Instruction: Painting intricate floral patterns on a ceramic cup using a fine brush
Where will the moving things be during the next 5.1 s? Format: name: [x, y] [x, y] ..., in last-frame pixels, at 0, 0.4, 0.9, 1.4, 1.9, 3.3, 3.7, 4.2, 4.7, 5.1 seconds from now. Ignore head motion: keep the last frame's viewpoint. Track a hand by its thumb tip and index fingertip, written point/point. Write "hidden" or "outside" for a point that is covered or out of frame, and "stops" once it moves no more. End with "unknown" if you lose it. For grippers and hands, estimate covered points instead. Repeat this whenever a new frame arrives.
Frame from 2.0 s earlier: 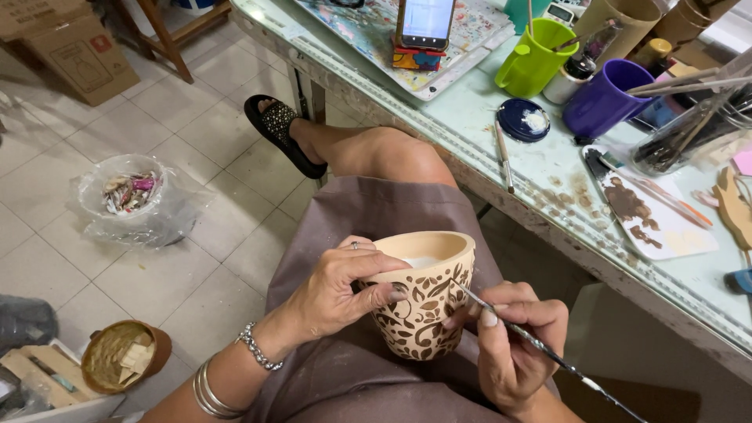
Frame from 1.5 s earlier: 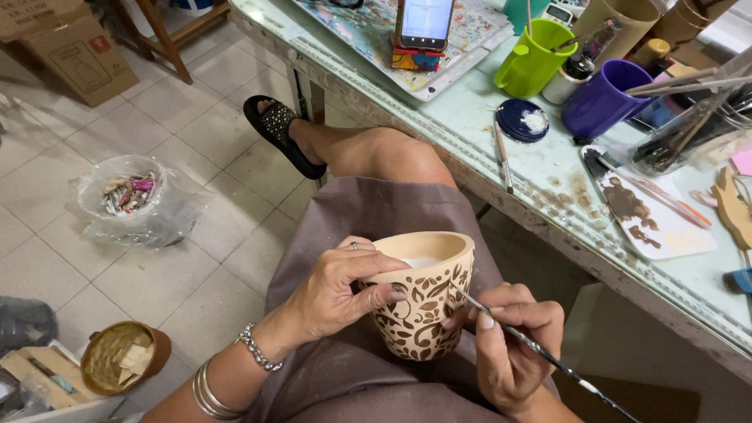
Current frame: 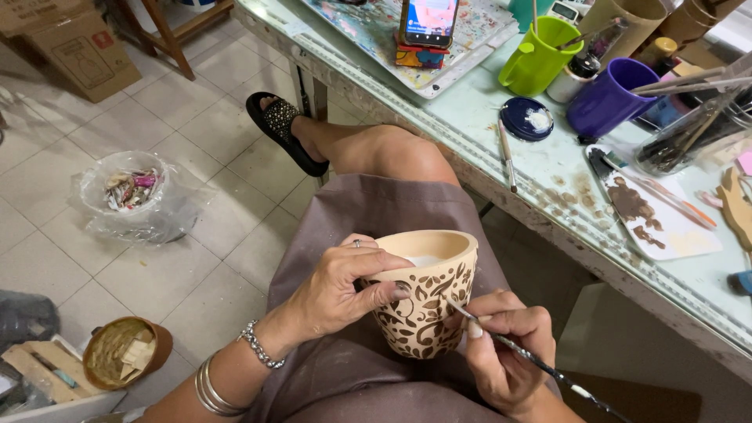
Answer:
fine paintbrush with paint-flecked black handle: [541, 363] [542, 358] [543, 358] [552, 360] [551, 358] [569, 360] [577, 362] stops
left hand: [405, 295]/[412, 269] [403, 294]/[411, 269] [403, 294]/[410, 266] [394, 287]/[401, 261] stops
right hand: [474, 323]/[492, 330] [483, 321]/[497, 327] [482, 321]/[497, 327] [493, 327]/[504, 327] [485, 318]/[494, 318] [490, 317]/[500, 325] [493, 318]/[501, 320] [488, 313]/[495, 316] [494, 317]/[500, 322] [494, 320]/[504, 326]

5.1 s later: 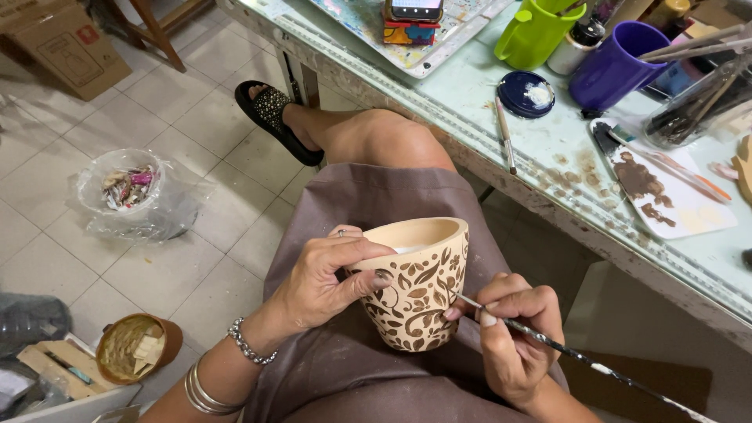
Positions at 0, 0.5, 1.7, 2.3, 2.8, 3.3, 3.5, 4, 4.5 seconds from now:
beige ceramic cup with brown floral pattern: [412, 284] [411, 284] hidden hidden [371, 284] [416, 279] [409, 284] [397, 288] [394, 288]
fine paintbrush with paint-flecked black handle: [579, 356] [579, 361] outside outside outside [678, 298] [606, 337] [515, 351] [517, 349]
right hand: [489, 313]/[499, 319] [488, 316]/[500, 324] [743, 225]/[742, 224] [704, 222]/[703, 221] [702, 218]/[702, 220] [725, 275]/[700, 256] [553, 321]/[567, 322] [463, 318]/[476, 320] [461, 314]/[473, 319]

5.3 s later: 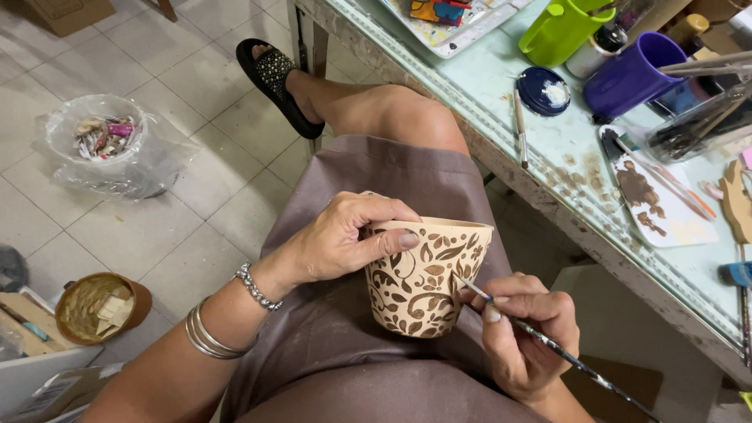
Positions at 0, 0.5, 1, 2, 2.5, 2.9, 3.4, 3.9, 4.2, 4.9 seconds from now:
fine paintbrush with paint-flecked black handle: [555, 348] [561, 353] [568, 357] [563, 348] [564, 347] [568, 348] [572, 350] [575, 354] [568, 352] [566, 351]

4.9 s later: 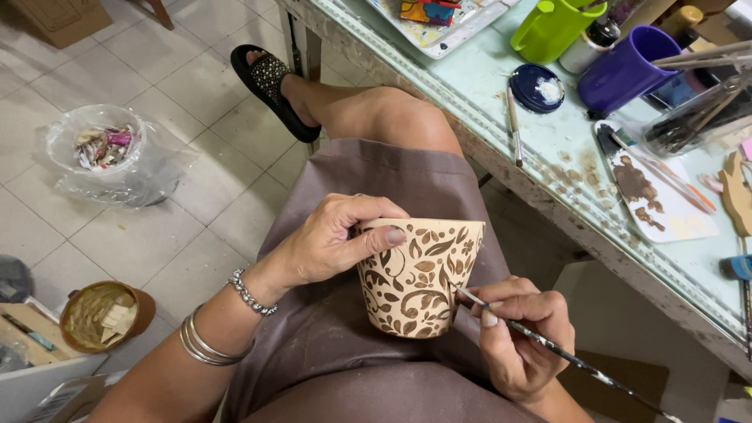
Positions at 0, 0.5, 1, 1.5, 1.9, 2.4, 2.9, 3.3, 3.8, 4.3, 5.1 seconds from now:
fine paintbrush with paint-flecked black handle: [559, 351] [563, 356] [566, 357] [556, 358] [559, 359] [548, 355] [549, 357] [548, 355] [552, 354] [551, 355] [547, 341]
right hand: [491, 312]/[502, 316] [493, 316]/[500, 319] [497, 320]/[507, 322] [492, 321]/[497, 321] [495, 323]/[500, 323] [484, 317]/[491, 316] [490, 325]/[494, 323] [484, 318]/[488, 317] [483, 317]/[489, 316] [489, 325]/[493, 321] [482, 302]/[488, 298]

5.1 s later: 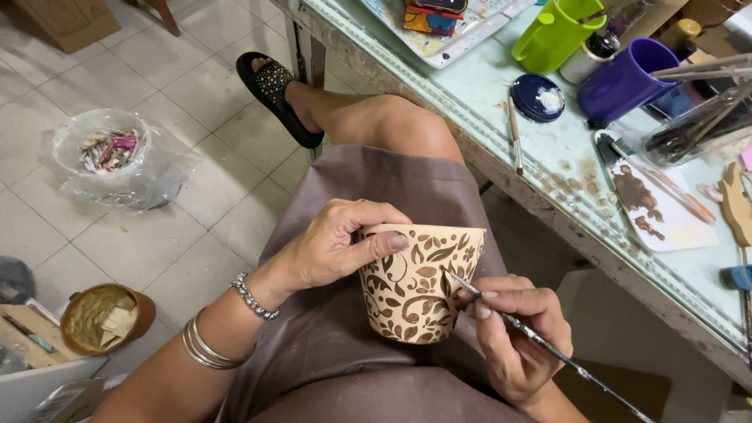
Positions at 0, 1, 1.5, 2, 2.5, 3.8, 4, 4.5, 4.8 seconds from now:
fine paintbrush with paint-flecked black handle: [548, 345] [547, 347] [547, 349] [564, 356] [593, 356] [579, 344] stops
left hand: [405, 239]/[412, 239] [404, 239]/[411, 238] [405, 239]/[409, 239] [405, 242]/[411, 239] [397, 241]/[403, 235] [391, 235]/[400, 226] stops
right hand: [483, 306]/[489, 302] [483, 308]/[487, 301] [482, 308]/[487, 303] [512, 319]/[526, 320] [567, 337]/[584, 333] [496, 296]/[497, 296] [497, 293]/[496, 295] [497, 292]/[494, 290] [499, 291]/[496, 288]

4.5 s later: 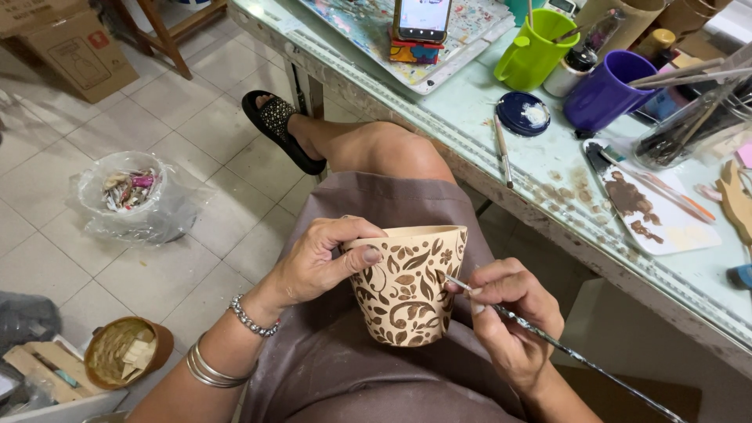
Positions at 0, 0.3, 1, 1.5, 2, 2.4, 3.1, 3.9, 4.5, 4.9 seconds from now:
fine paintbrush with paint-flecked black handle: [560, 348] [563, 347] [579, 343] [572, 328] [574, 328] [580, 329] [570, 324] [570, 323] [590, 330] [569, 322]
right hand: [480, 302]/[477, 301] [483, 302]/[480, 299] [491, 301]/[500, 299] [479, 290]/[498, 295] [475, 290]/[495, 296] [477, 293]/[495, 300] [492, 284]/[505, 289] [486, 288]/[498, 293] [510, 295]/[521, 297] [501, 289]/[504, 287]

